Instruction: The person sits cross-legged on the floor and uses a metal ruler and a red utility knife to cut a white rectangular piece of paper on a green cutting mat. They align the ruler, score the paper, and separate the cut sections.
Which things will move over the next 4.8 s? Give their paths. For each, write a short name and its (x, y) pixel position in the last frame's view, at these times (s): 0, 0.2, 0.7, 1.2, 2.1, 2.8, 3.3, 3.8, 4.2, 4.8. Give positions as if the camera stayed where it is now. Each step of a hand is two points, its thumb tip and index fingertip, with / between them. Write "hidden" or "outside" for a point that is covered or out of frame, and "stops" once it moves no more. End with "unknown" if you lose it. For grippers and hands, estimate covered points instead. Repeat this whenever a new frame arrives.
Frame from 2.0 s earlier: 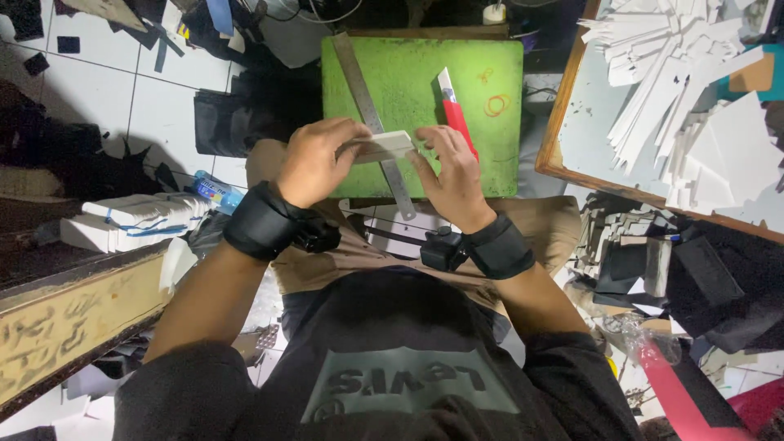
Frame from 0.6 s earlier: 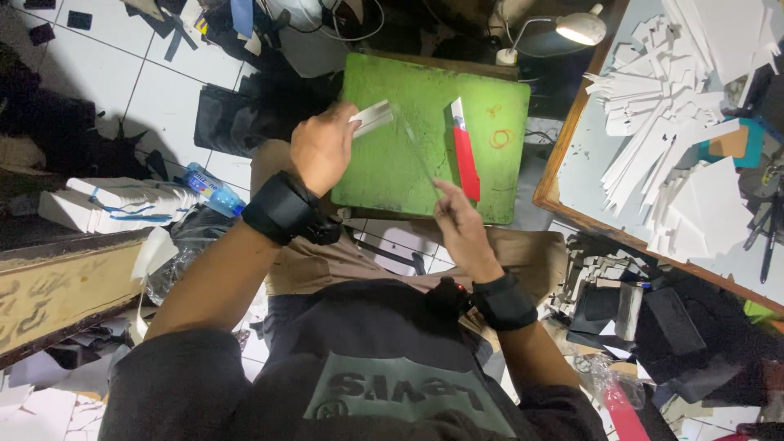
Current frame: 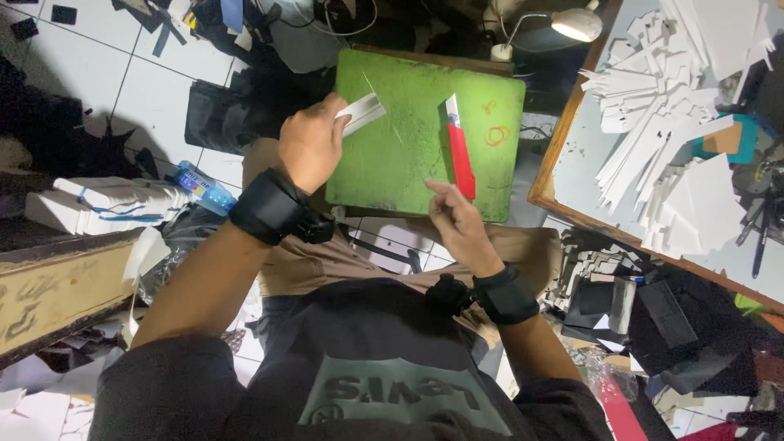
stack of white paper cards: (358, 115) (357, 114) (365, 130) (389, 133) (439, 165) (445, 165) (443, 163) (431, 152) (431, 146) (437, 178)
metal ruler: (402, 141) (403, 144) (475, 125) (471, 124) (481, 125) stops
left hand: (347, 116)/(341, 112) (347, 114)/(341, 110) (357, 121)/(348, 116) (378, 120)/(376, 117) (431, 152)/(423, 152) (433, 155)/(423, 154) (430, 157)/(426, 152) (420, 146)/(416, 126) (415, 134)/(413, 126) (412, 174)/(428, 168)
right hand: (436, 209)/(431, 181) (433, 208)/(429, 185) (487, 191)/(494, 162) (469, 194)/(481, 171) (464, 159)/(462, 162) (492, 155)/(490, 160) (518, 160)/(523, 147) (443, 182)/(454, 164) (520, 177)/(514, 203) (467, 171)/(468, 124)

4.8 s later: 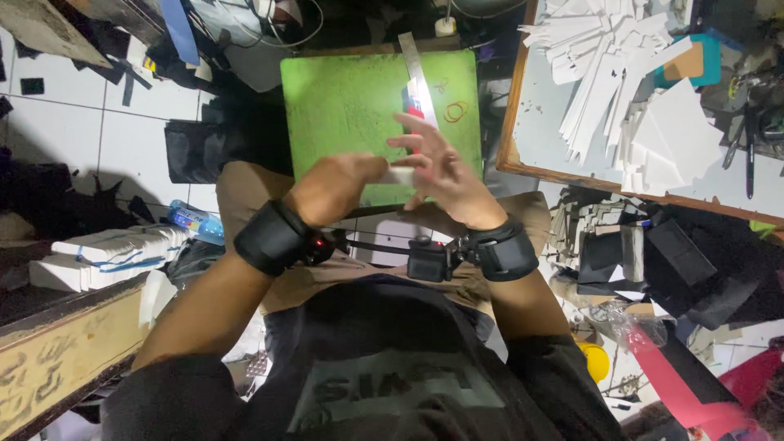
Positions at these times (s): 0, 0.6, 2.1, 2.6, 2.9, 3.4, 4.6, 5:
stack of white paper cards: (390, 175) (325, 132) (324, 134) (306, 123) (323, 135) (338, 138) (372, 147) (380, 155)
left hand: (368, 176)/(382, 167) (312, 119)/(298, 89) (312, 121)/(305, 110) (294, 109)/(282, 85) (313, 122)/(306, 96) (327, 127)/(324, 102) (355, 156)/(371, 132) (364, 164)/(384, 130)
right hand: (411, 163)/(403, 116) (440, 151)/(444, 136) (448, 148)/(441, 128) (455, 143)/(457, 122) (455, 147)/(453, 121) (454, 130)/(455, 125) (434, 134)/(436, 114) (380, 161)/(407, 126)

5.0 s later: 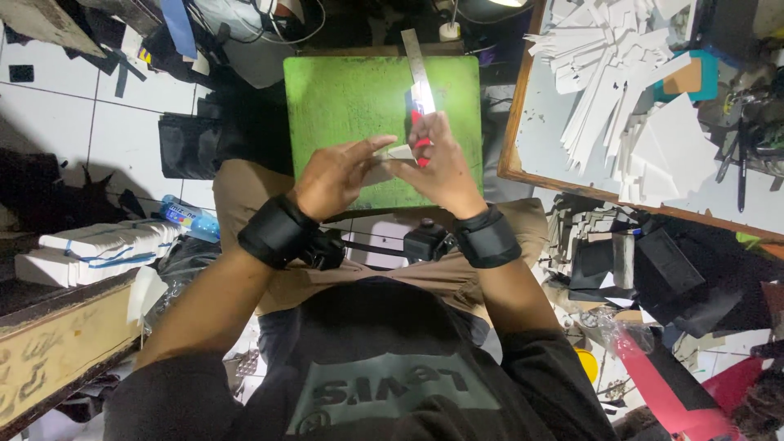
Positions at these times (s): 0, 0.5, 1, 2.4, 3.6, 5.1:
stack of white paper cards: (387, 159) (370, 158) (362, 151) (395, 135) (386, 122) (381, 143)
red rubber band: hidden (437, 170) hidden hidden (428, 114) (428, 114)
left hand: (371, 168)/(393, 135) (359, 145)/(355, 123) (351, 138)/(339, 133) (377, 146)/(368, 122) (356, 137)/(356, 101) (360, 157)/(362, 125)
right hand: (387, 165)/(415, 130) (440, 142)/(453, 131) (446, 160)/(448, 157) (411, 147)/(427, 108) (421, 150)/(408, 139) (413, 134)/(401, 137)

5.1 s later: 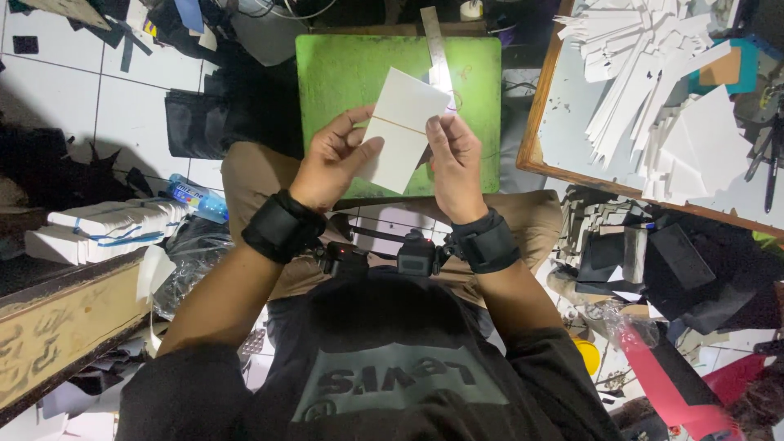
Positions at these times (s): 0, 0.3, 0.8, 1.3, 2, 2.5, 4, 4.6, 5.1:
stack of white paper cards: (401, 130) (381, 118) (338, 131) (348, 140) (352, 145) (353, 140) (361, 137) (392, 142) (404, 138)
metal ruler: (442, 86) (442, 86) (442, 86) (442, 86) (442, 86) (442, 86) (391, 106) (395, 70) (395, 70)
red utility knife: (439, 120) (439, 120) (439, 120) (439, 120) (426, 119) (443, 145) (433, 165) (460, 121) (465, 129)
left hand: (378, 144)/(382, 109) (357, 133)/(356, 108) (319, 133)/(321, 109) (332, 136)/(343, 110) (346, 143)/(355, 117) (363, 169)/(358, 110) (373, 161)/(364, 109) (398, 156)/(371, 96) (383, 144)/(385, 124)
right hand: (434, 122)/(422, 124) (399, 140)/(395, 145) (384, 185)/(376, 163) (437, 180)/(448, 146) (415, 147)/(445, 111) (443, 167)/(460, 144) (427, 179)/(433, 157) (414, 149)/(440, 140) (418, 152)/(442, 143)

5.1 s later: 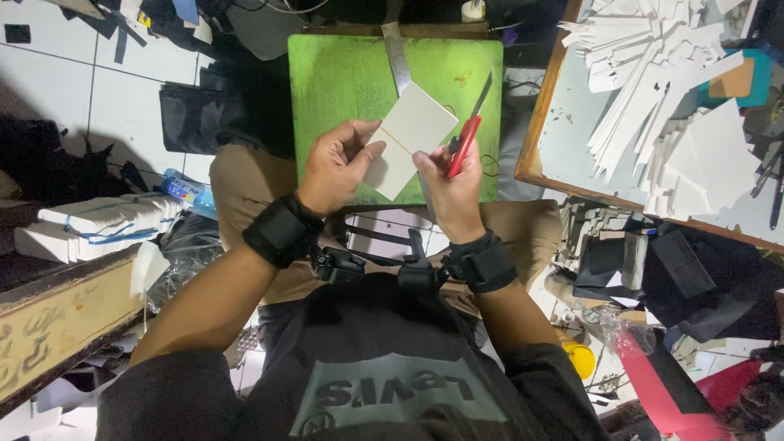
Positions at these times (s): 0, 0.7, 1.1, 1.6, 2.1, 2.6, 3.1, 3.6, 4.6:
stack of white paper cards: (404, 141) (373, 133) (352, 144) (323, 140) (329, 148) (329, 147) (333, 139) stops
metal ruler: (401, 74) (401, 74) (387, 117) (380, 115) (364, 125) (337, 126) (275, 103) (284, 111) (314, 118)
red utility knife: (468, 135) (461, 146) (433, 152) (435, 150) (432, 160) (421, 172) (405, 201) (405, 214) (413, 223)
left hand: (382, 147)/(384, 126) (352, 134)/(349, 116) (338, 135)/(340, 123) (307, 132)/(308, 118) (314, 139)/(312, 128) (324, 152)/(309, 127) (340, 168)/(324, 118) (344, 166)/(324, 122) (340, 165)/(319, 131)
right hand: (418, 155)/(444, 146) (438, 162)/(456, 148) (418, 179)/(441, 162) (424, 175)/(440, 164) (428, 177)/(435, 173) (416, 196)/(430, 153) (409, 214)/(411, 170) (418, 231)/(409, 186) (431, 242)/(417, 196)

